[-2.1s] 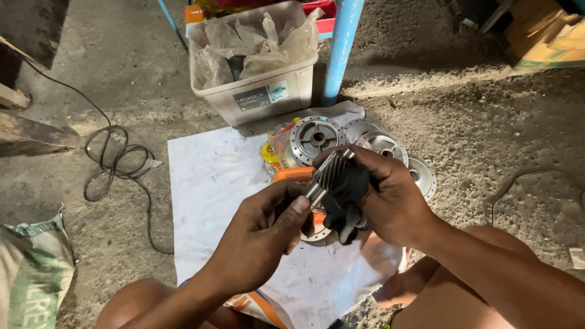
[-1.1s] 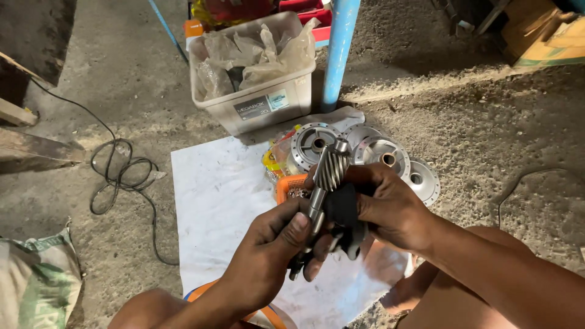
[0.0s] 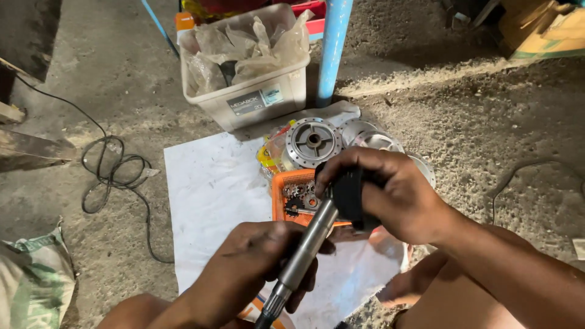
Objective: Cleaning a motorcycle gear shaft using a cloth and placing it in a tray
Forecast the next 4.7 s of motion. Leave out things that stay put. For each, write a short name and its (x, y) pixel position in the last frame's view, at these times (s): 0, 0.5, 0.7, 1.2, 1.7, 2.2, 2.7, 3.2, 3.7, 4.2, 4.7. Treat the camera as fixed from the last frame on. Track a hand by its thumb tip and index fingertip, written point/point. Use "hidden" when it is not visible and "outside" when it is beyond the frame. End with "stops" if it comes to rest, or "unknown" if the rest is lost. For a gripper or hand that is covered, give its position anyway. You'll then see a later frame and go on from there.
steel helical gear shaft: (306, 249) (278, 209) (269, 206) (265, 196) (280, 196) (282, 199) (279, 185) (276, 184) (281, 196) (260, 180) (267, 180)
black cloth: (350, 195) (337, 242) (335, 222) (322, 259) (328, 244) (328, 261) (320, 248) (323, 249) (329, 247) (314, 244) (317, 239)
left hand: (282, 225)/(328, 250) (295, 231)/(301, 189) (286, 221)/(287, 193) (278, 209)/(279, 192) (292, 207)/(284, 181) (283, 209)/(290, 196) (286, 198)/(283, 179) (274, 199)/(281, 163) (293, 214)/(299, 184) (257, 179)/(266, 158) (281, 199)/(285, 182)
right hand: (352, 199)/(325, 181) (345, 170)/(323, 168) (339, 187)/(314, 180) (331, 218)/(296, 210) (308, 207)/(303, 236) (321, 226)/(304, 240) (317, 223)/(302, 236) (320, 209)/(301, 225) (304, 212)/(297, 230) (306, 202)/(281, 225) (299, 217)/(295, 239)

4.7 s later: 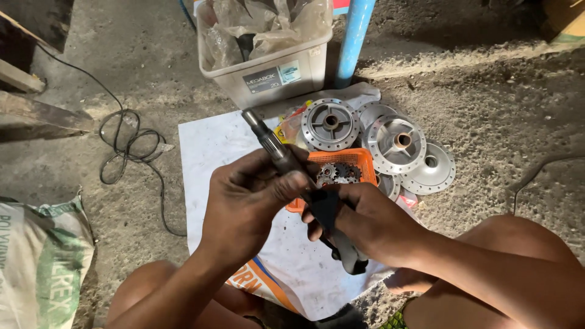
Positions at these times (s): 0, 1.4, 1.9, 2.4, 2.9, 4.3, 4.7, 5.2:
steel helical gear shaft: (287, 163) (314, 214) (308, 199) (314, 198) (254, 174) (318, 194) stops
black cloth: (335, 227) (346, 225) (376, 202) (355, 200) (317, 208) (359, 204) (351, 217) (365, 218)
left hand: (303, 183)/(307, 165) (296, 230)/(295, 210) (299, 224)/(300, 205) (335, 226)/(334, 213) (279, 197)/(281, 204) (313, 217)/(323, 209) (318, 217)/(327, 203) (320, 219)/(331, 203)
right hand: (318, 203)/(311, 225) (369, 234)/(334, 195) (377, 197)/(358, 179) (347, 201)/(350, 199) (369, 193)/(347, 176) (360, 201)/(343, 165) (355, 214)/(348, 164) (363, 226)/(343, 168)

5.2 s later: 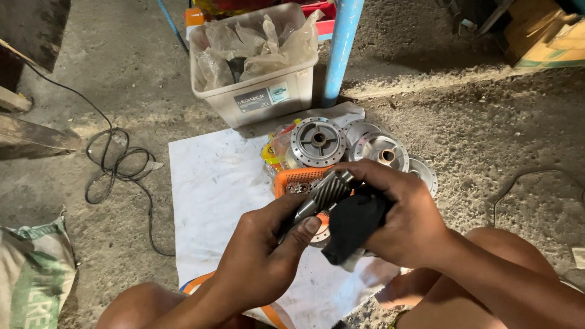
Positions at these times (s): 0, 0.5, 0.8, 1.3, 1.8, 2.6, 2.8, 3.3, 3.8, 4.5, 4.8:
black cloth: (354, 224) (347, 219) (348, 219) (344, 217) (344, 224) (346, 224) (343, 227) (351, 214) (343, 216) (343, 200) (334, 209)
left hand: (312, 226)/(321, 210) (311, 228)/(318, 204) (311, 227)/(320, 199) (312, 227)/(314, 195) (311, 223)/(315, 192) (316, 225)/(316, 200) (317, 225)/(319, 202) (315, 227)/(314, 207) (314, 226)/(306, 208) (312, 224)/(300, 205) (306, 217)/(302, 200)
right hand: (353, 232)/(332, 177) (347, 223)/(336, 171) (343, 227)/(332, 170) (361, 210)/(332, 178) (346, 218)/(327, 170) (366, 210)/(333, 168) (367, 208)/(333, 174) (352, 226)/(328, 163) (355, 216)/(328, 159) (364, 192)/(361, 176) (352, 209)/(329, 180)

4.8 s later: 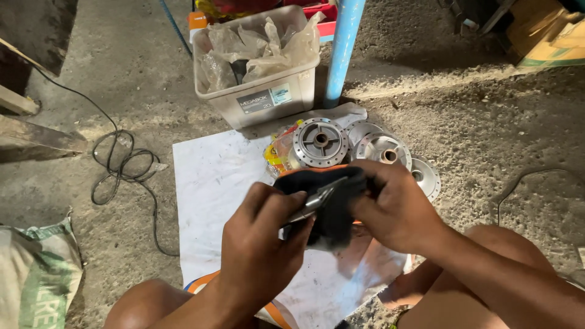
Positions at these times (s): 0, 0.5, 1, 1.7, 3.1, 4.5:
steel helical gear shaft: (309, 205) (318, 224) (315, 224) (300, 196) (312, 224) (301, 212)
black cloth: (334, 208) (345, 225) (338, 226) (372, 173) (346, 242) (355, 212)
left hand: (306, 216)/(301, 199) (318, 240)/(326, 212) (313, 240)/(329, 233) (301, 213)/(293, 189) (308, 239)/(318, 228) (299, 221)/(297, 203)
right hand: (352, 208)/(328, 179) (351, 206)/(357, 211) (348, 208)/(351, 208) (399, 167)/(376, 162) (367, 210)/(375, 226) (387, 198)/(360, 205)

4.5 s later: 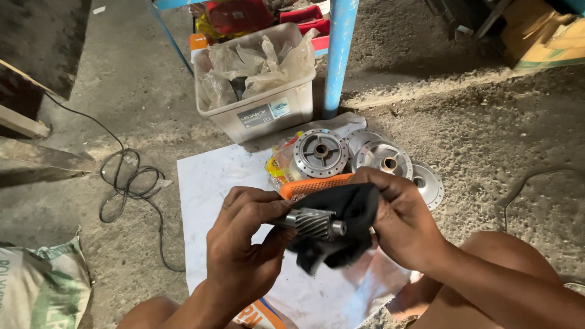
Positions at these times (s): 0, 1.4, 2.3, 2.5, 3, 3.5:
steel helical gear shaft: (294, 220) (297, 205) (315, 196) (313, 201) (301, 201) (301, 201)
black cloth: (344, 219) (337, 211) (333, 210) (326, 214) (320, 219) (312, 225)
left hand: (292, 230)/(287, 212) (297, 219)/(301, 207) (306, 205)/(310, 199) (308, 207)/(307, 208) (282, 202)/(276, 187) (271, 220)/(271, 214)
right hand: (373, 205)/(350, 212) (365, 179)/(353, 194) (361, 201)/(361, 195) (346, 210)/(346, 206) (341, 212)/(354, 225) (321, 230)/(319, 230)

